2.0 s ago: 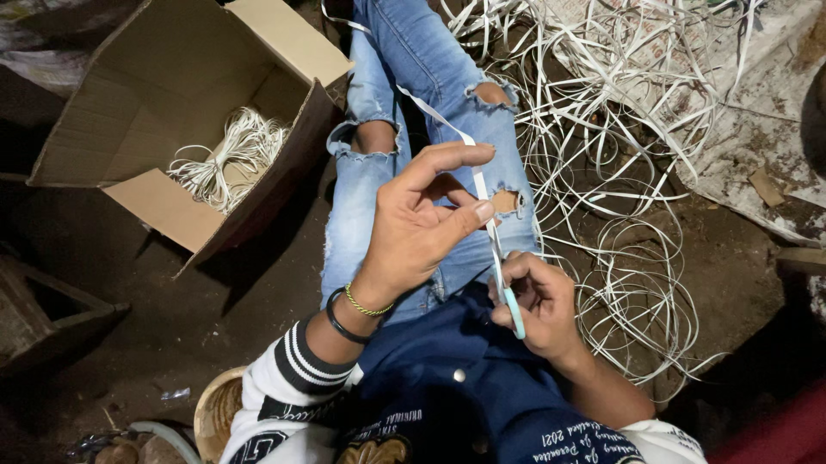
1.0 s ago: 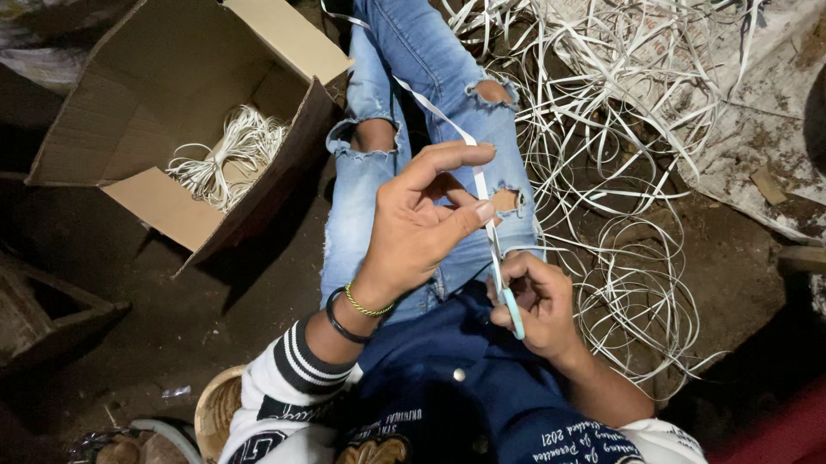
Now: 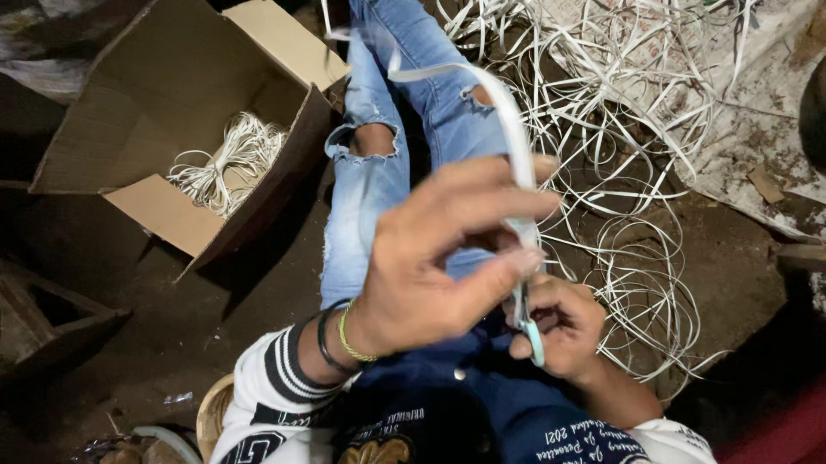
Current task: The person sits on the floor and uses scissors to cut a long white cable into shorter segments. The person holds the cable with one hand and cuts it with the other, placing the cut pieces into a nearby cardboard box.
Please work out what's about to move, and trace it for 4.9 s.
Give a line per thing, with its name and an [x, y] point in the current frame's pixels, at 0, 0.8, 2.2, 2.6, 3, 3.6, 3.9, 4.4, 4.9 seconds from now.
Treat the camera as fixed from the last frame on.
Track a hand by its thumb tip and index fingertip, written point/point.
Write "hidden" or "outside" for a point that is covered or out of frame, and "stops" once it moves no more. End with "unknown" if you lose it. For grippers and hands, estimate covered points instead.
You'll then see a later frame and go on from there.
scissors with light blue handles: [527, 320] [511, 300] stops
long flat white cable: [516, 142] [483, 169] [479, 167] [472, 159] [476, 168] [472, 164] [475, 170] [461, 153] [475, 164]
left hand: [514, 245]/[522, 181] [500, 222]/[498, 146] [492, 216]/[491, 144] [489, 207]/[481, 131] [491, 217]/[488, 144] [486, 215]/[478, 138] [491, 221]/[485, 146] [481, 201]/[470, 130] [495, 215]/[485, 138]
right hand: [513, 347]/[520, 309] [499, 327]/[505, 293] [493, 319]/[505, 294] [493, 321]/[504, 297] [498, 327]/[500, 293] [492, 320]/[499, 291] [497, 325]/[498, 288] [487, 317]/[500, 295] [498, 325]/[499, 291]

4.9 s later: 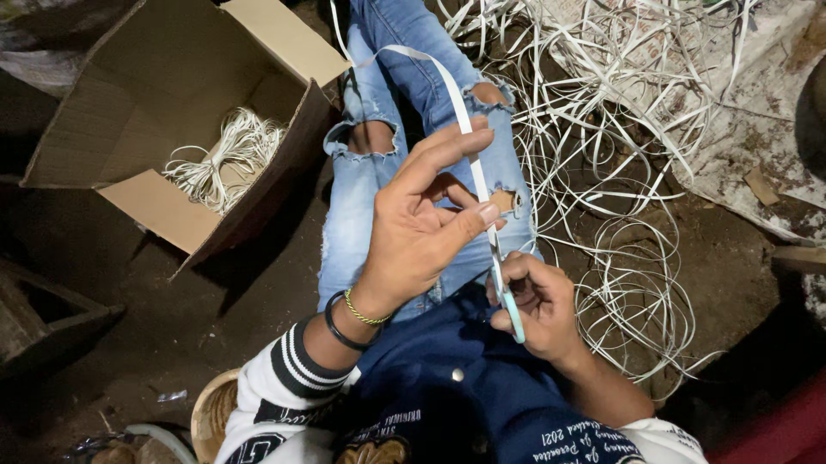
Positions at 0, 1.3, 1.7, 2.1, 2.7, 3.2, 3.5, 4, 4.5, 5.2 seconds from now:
long flat white cable: [474, 161] [464, 158] [472, 166] [470, 164] [470, 167] [470, 166] [468, 166] [459, 157] [470, 162] [458, 153]
left hand: [493, 212]/[484, 135] [484, 206]/[475, 132] [490, 213]/[482, 141] [487, 213]/[480, 142] [483, 215]/[481, 147] [483, 216]/[481, 146] [481, 214]/[477, 145] [475, 199]/[464, 131] [484, 209]/[476, 138] [474, 195]/[463, 127]
right hand: [495, 323]/[496, 289] [486, 314]/[496, 289] [489, 318]/[496, 290] [487, 315]/[498, 291] [496, 322]/[496, 285] [495, 320]/[496, 284] [492, 317]/[499, 288] [484, 311]/[499, 291] [495, 322]/[494, 282] [484, 310]/[497, 290]

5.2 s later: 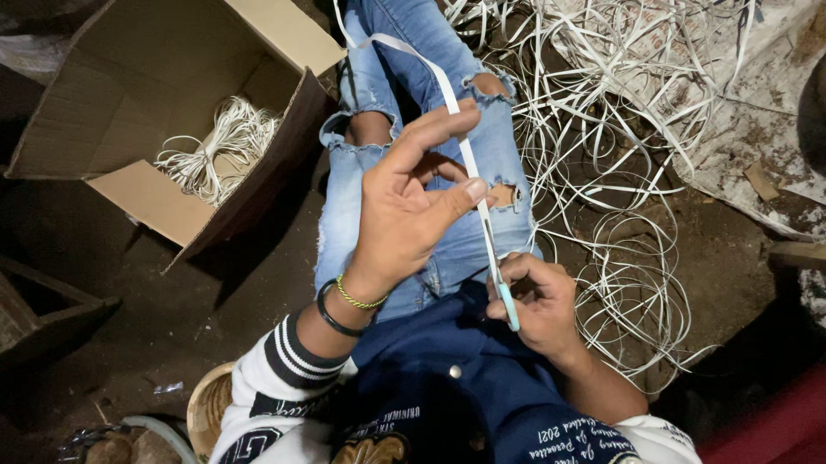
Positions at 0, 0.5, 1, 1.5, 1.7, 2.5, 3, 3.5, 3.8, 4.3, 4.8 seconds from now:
long flat white cable: [465, 147] [480, 162] [459, 142] [473, 160] [472, 160] [474, 159] [462, 147] [463, 150] [462, 151] [459, 150] [466, 159]
left hand: [480, 191]/[471, 121] [493, 209]/[489, 136] [478, 185]/[464, 113] [491, 208]/[484, 135] [489, 208]/[483, 134] [490, 208]/[484, 135] [480, 187]/[470, 118] [483, 191]/[473, 120] [481, 191]/[471, 120] [479, 190]/[469, 122] [487, 199]/[479, 131]

